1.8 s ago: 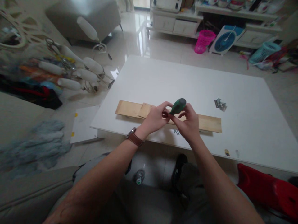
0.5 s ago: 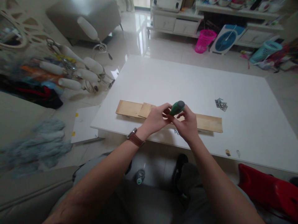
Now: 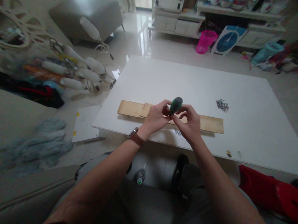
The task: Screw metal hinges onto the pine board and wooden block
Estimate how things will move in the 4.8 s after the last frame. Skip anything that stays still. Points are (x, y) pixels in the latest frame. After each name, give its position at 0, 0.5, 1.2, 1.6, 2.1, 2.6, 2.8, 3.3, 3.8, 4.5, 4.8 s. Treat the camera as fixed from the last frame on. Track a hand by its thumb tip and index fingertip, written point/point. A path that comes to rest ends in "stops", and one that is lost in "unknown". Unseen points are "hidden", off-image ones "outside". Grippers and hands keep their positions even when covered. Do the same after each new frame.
green-handled screwdriver: (175, 107) (177, 108) (181, 110) (202, 119) (196, 124) (199, 124) (203, 122) (212, 122) (217, 122) (200, 106) (178, 96)
small dark screw: hidden hidden hidden hidden (176, 133) (176, 133) (176, 133) (177, 132) (183, 132) (171, 124) (162, 116)
left hand: (172, 116)/(173, 109) (173, 117)/(176, 109) (168, 118)/(172, 109) (164, 117)/(169, 110) (167, 116)/(172, 112) (168, 116)/(172, 113) (168, 117)/(172, 116) (177, 132)/(179, 131) (185, 133)/(186, 135) (172, 125)/(173, 128) (164, 117)/(163, 120)
right hand: (173, 116)/(175, 110) (172, 115)/(175, 109) (174, 114)/(178, 110) (191, 121)/(197, 117) (191, 128)/(193, 126) (194, 127)/(195, 124) (197, 125)/(200, 123) (203, 123)/(208, 120) (206, 123)/(213, 118) (190, 110)/(198, 103) (171, 104)/(180, 90)

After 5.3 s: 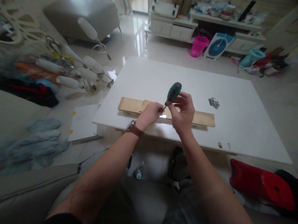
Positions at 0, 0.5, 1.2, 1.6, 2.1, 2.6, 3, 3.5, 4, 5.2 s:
green-handled screwdriver: (172, 95) (171, 95) (169, 96) (170, 96) (167, 97) (167, 98) (169, 99) (172, 100) (171, 99) (168, 96)
left hand: (160, 112)/(162, 116) (159, 113)/(160, 117) (158, 113)/(159, 117) (158, 113)/(165, 107) (164, 108)/(166, 104) (168, 105)/(168, 104) (169, 104)/(167, 103) (168, 106)/(168, 102) (166, 106)/(167, 101) (168, 104)/(176, 88)
right hand: (168, 102)/(174, 94) (167, 103)/(173, 94) (166, 104)/(171, 96) (165, 103)/(170, 97) (161, 102)/(167, 97) (126, 124)/(129, 114) (123, 132)/(128, 118) (124, 133)/(127, 118) (161, 108)/(174, 91) (153, 117)/(152, 111)

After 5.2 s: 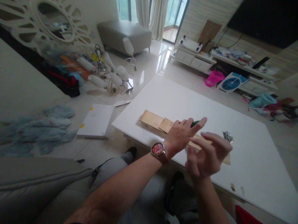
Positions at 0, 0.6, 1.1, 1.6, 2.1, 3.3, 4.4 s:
left hand: (193, 131)/(205, 119) (196, 127)/(206, 120) (194, 127)/(208, 119) (195, 127)/(208, 120) (195, 130)/(209, 122) (195, 130)/(210, 121) (187, 132)/(195, 125)
right hand: (188, 144)/(190, 140) (159, 151)/(158, 143) (159, 154)/(160, 149) (159, 154)/(161, 150) (159, 153)/(160, 149) (157, 151)/(159, 147) (189, 129)/(198, 123)

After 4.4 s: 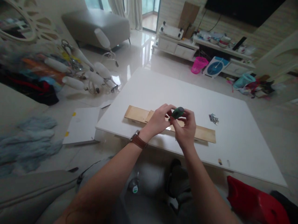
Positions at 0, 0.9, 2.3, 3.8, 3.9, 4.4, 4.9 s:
right hand: (172, 117)/(179, 110) (172, 118)/(175, 110) (170, 120)/(173, 112) (169, 121)/(171, 114) stops

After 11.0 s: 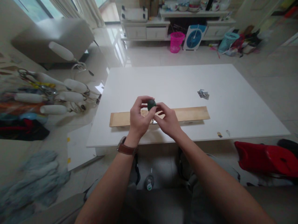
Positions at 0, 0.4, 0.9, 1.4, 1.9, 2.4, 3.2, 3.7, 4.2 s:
green-handled screwdriver: (151, 106) (154, 105) (153, 106) (152, 105) (163, 100) (185, 100) (195, 98) (188, 100) (183, 101)
small dark screw: hidden hidden hidden hidden hidden (170, 129) (167, 127) (164, 130) (162, 129)
left hand: (155, 107)/(153, 100) (155, 107)/(152, 97) (157, 107)/(151, 97) (157, 107)/(152, 99) (147, 101)/(150, 101) (165, 132)/(167, 132) (166, 131)/(167, 133) (161, 133)/(163, 136) (161, 134)/(161, 136)
right hand: (152, 115)/(151, 109) (153, 115)/(152, 108) (153, 115)/(152, 110) (152, 114)/(152, 109) (159, 108)/(162, 103) (178, 106)/(184, 103) (188, 103)/(193, 100) (183, 107)/(187, 104) (178, 108)/(183, 104)

